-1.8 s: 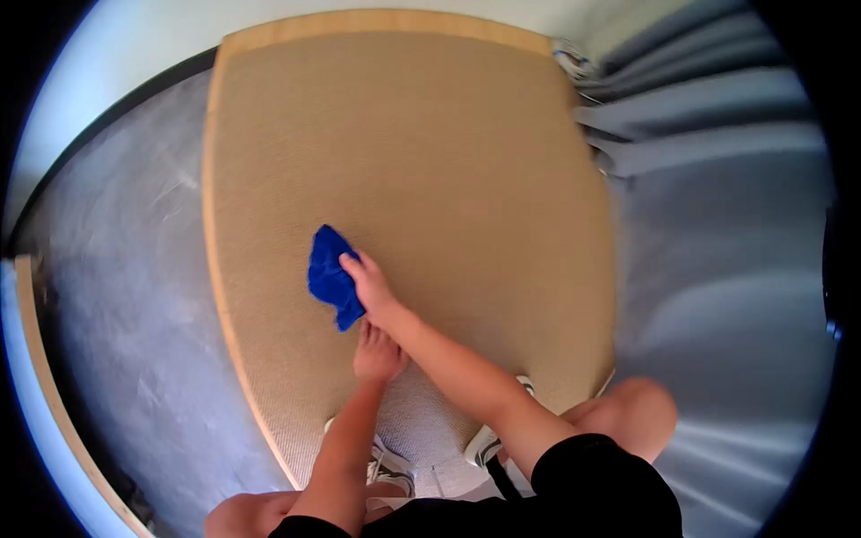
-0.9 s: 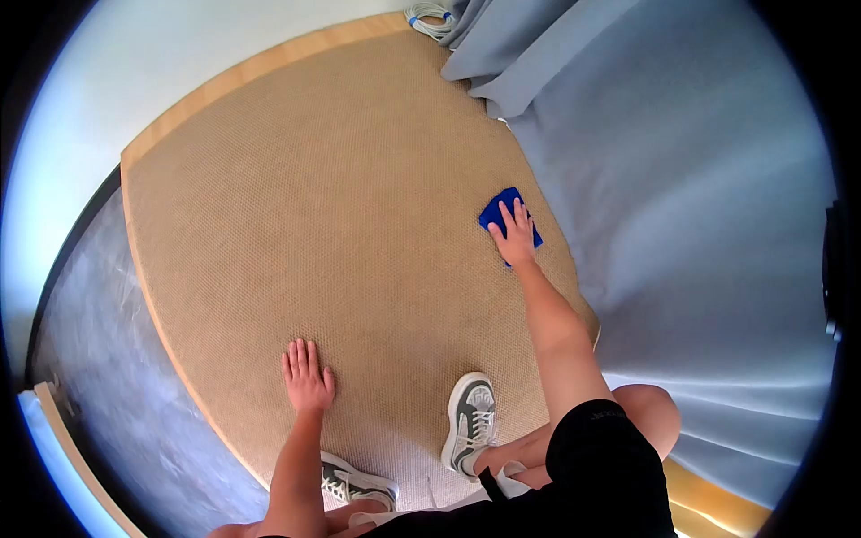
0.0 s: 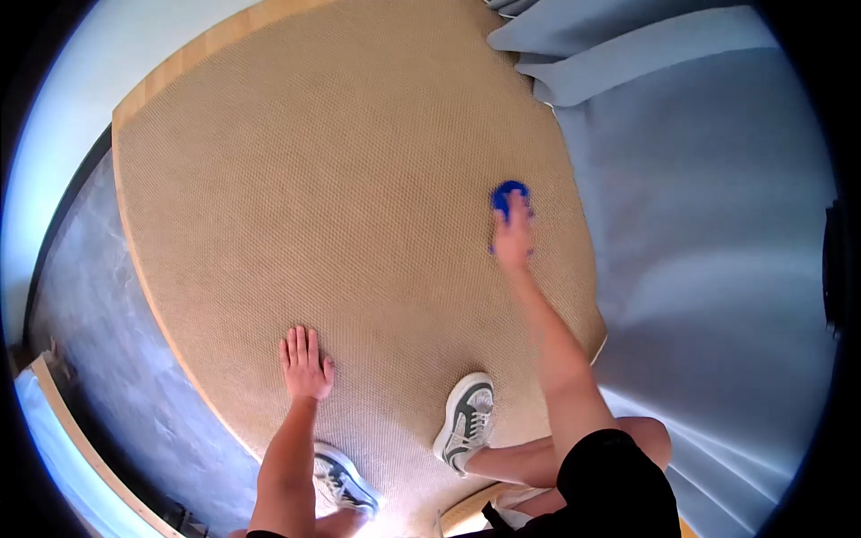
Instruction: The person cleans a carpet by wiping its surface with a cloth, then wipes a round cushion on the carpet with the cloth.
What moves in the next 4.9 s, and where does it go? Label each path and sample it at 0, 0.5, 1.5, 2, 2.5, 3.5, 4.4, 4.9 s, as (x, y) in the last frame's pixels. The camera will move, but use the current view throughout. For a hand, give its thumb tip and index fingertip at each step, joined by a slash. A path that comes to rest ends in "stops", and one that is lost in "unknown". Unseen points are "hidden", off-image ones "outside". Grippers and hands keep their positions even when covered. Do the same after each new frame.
blue cloth: (510, 207) (521, 226) (436, 265) (438, 244) (276, 305) (246, 293) (178, 401) (281, 326)
left hand: (328, 362)/(309, 334) (331, 360)/(313, 331) (306, 386)/(287, 362) (306, 381)/(289, 354) (303, 381)/(284, 356) (306, 380)/(289, 354) stops
right hand: (498, 214)/(515, 194) (523, 220)/(534, 221) (435, 260)/(455, 251) (435, 260)/(438, 230) (289, 313)/(279, 288) (252, 308)/(244, 283) (182, 395)/(175, 389) (286, 309)/(276, 307)

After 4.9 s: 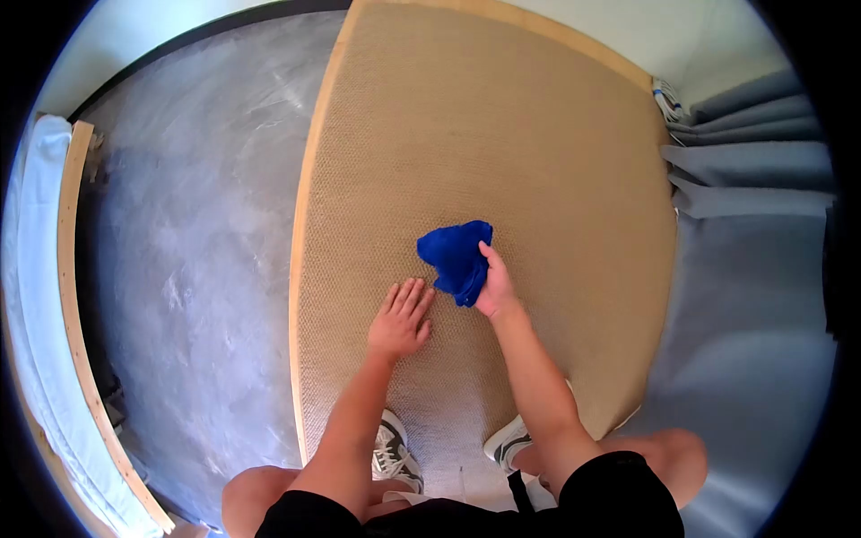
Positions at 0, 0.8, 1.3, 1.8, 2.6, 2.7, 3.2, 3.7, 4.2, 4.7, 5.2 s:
blue cloth: (456, 258) (492, 277) (494, 318) (506, 350) (506, 328) (524, 320) (518, 333) (507, 322) (645, 315) (668, 305) (656, 290)
left hand: (430, 322)/(429, 289) (476, 322)/(477, 301) (475, 363)/(474, 356) (495, 361)/(491, 348) (497, 322)/(496, 309) (506, 325)/(511, 314) (492, 348)/(493, 334) (483, 316)/(478, 305) (544, 351)/(551, 323) (541, 351)/(545, 322) (539, 351)/(543, 322)
right hand: (478, 245)/(460, 239) (503, 309)/(523, 299) (509, 357)/(516, 340) (538, 358)/(541, 336) (522, 323)/(523, 307) (539, 328)/(540, 310) (539, 351)/(545, 333) (506, 345)/(504, 326) (650, 308)/(649, 305) (669, 304)/(678, 300) (649, 290)/(659, 283)

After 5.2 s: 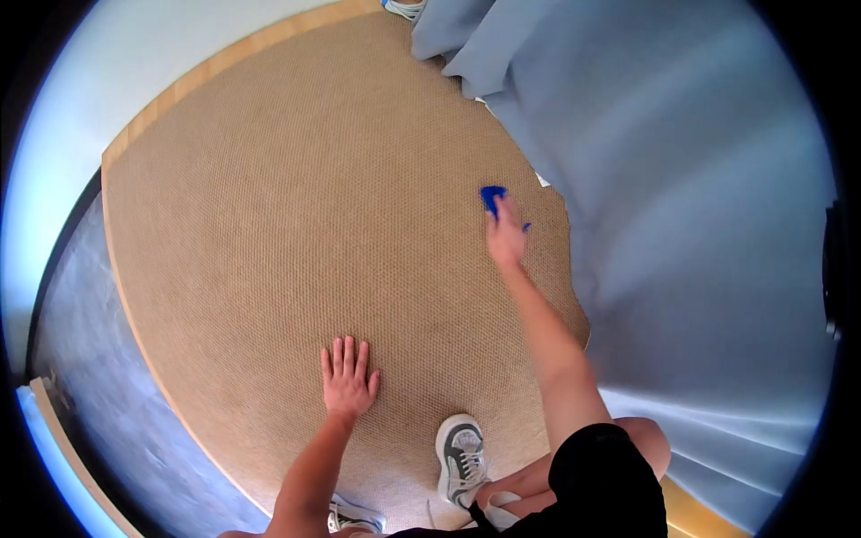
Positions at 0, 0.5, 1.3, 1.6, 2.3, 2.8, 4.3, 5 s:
blue cloth: (499, 207) (479, 217) (409, 248) (479, 222) (499, 217) (333, 295) (223, 339) (195, 334)
left hand: (377, 373)/(361, 343) (377, 371)/(361, 342) (377, 372)/(361, 342) (377, 372)/(362, 341) (361, 381)/(348, 348) (320, 385)/(302, 358) (282, 423)/(271, 395) (283, 423)/(273, 396)
right hand: (488, 215)/(498, 198) (481, 216)/(491, 208) (415, 245)/(428, 237) (471, 232)/(485, 222) (485, 222)/(502, 211) (331, 306)/(337, 286) (221, 353)/(225, 334) (190, 348)/(193, 325)

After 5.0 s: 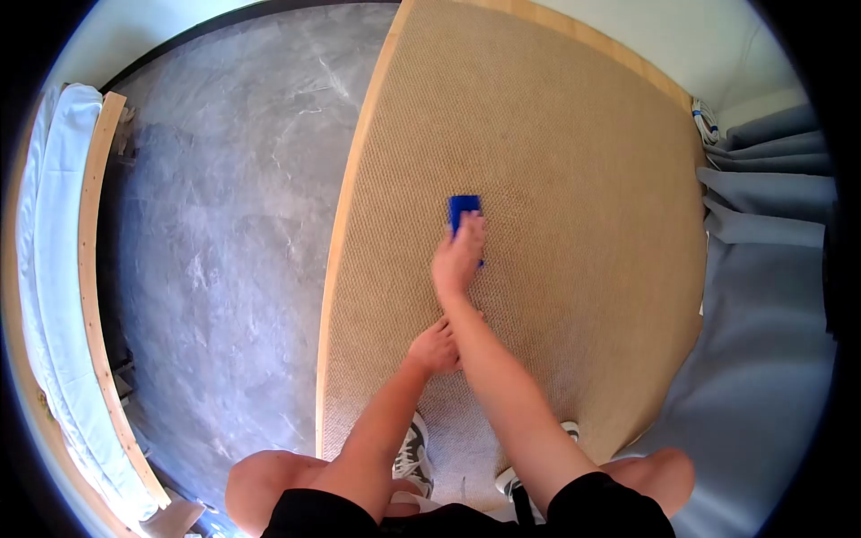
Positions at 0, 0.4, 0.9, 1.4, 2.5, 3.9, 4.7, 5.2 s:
blue cloth: (465, 221) (374, 223) (378, 222) (438, 229) (651, 334) (682, 321) (624, 309) (604, 300)
left hand: (472, 355)/(481, 326) (473, 352)/(484, 322) (474, 350)/(486, 322) (473, 352)/(485, 324) (478, 358)/(492, 329) (524, 382)/(535, 356) (529, 383)/(541, 355) (498, 393)/(509, 369)
right hand: (447, 227)/(469, 212) (378, 226)/(390, 209) (379, 241)/(382, 215) (418, 242)/(432, 221) (658, 330)/(657, 330) (685, 320)/(685, 322) (632, 313)/(630, 310) (589, 304)/(604, 293)

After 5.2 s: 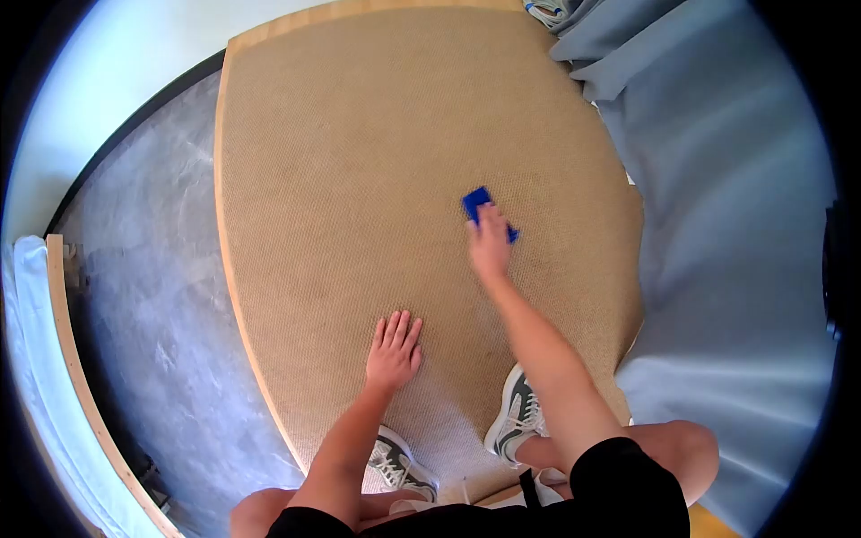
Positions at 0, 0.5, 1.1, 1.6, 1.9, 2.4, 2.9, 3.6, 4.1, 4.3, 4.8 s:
blue cloth: (486, 213) (380, 243) (359, 234) (263, 293) (274, 269) (226, 330) (482, 237) (633, 238) (618, 236) (599, 235) (610, 235)
left hand: (420, 349)/(417, 320) (420, 347)/(417, 320) (420, 351)/(413, 322) (419, 345)/(417, 318) (419, 345)/(417, 317) (418, 349)/(416, 319) (416, 344)/(414, 315) (515, 301)/(515, 273) stops
right hand: (470, 223)/(485, 207) (379, 266)/(377, 232) (353, 234)/(366, 220) (263, 309)/(260, 287) (267, 278)/(274, 258) (225, 328)/(224, 315) (491, 234)/(486, 226) (626, 238)/(637, 229) (607, 239)/(616, 228) (598, 239)/(604, 231) (600, 243)/(607, 231)

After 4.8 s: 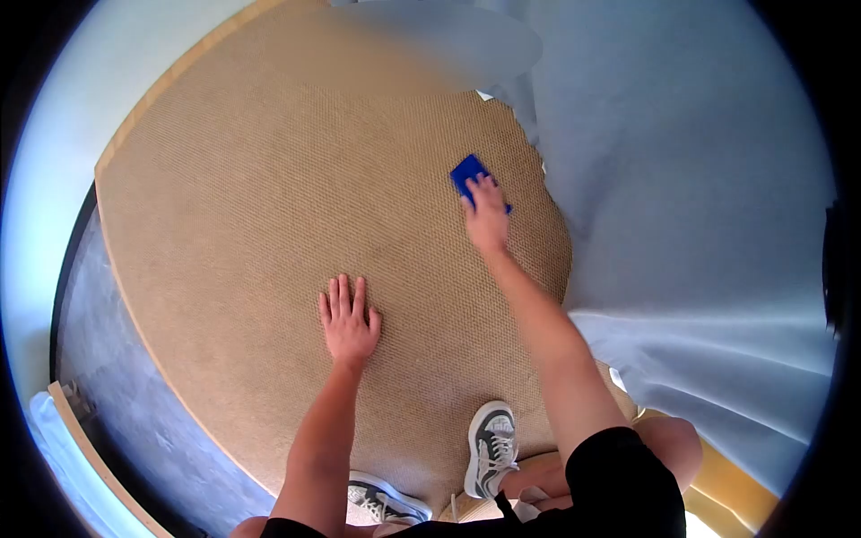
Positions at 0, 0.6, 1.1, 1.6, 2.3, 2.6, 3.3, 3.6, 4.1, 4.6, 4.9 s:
blue cloth: (475, 183) (453, 189) (381, 244) (301, 296) (286, 308) (225, 369) (201, 398) (203, 358) (186, 433) (190, 410) (189, 416)
left hand: (372, 309)/(358, 279) (371, 310)/(357, 280) (320, 368)/(302, 344) (320, 371)/(302, 347) (301, 407)/(282, 383) (302, 408)/(287, 384) (297, 408)/(279, 385) (300, 408)/(282, 384) (292, 409)/(274, 388) (294, 410)/(276, 387) (298, 407)/(281, 384)
right hand: (463, 199)/(470, 180) (441, 209)/(450, 183) (383, 249)/(392, 230) (297, 316)/(297, 292) (281, 331)/(276, 304) (225, 380)/(223, 359) (201, 411)/(196, 390) (200, 375)/(203, 354) (188, 437)/(184, 425) (191, 421)/(186, 409) (186, 413)/(190, 404)

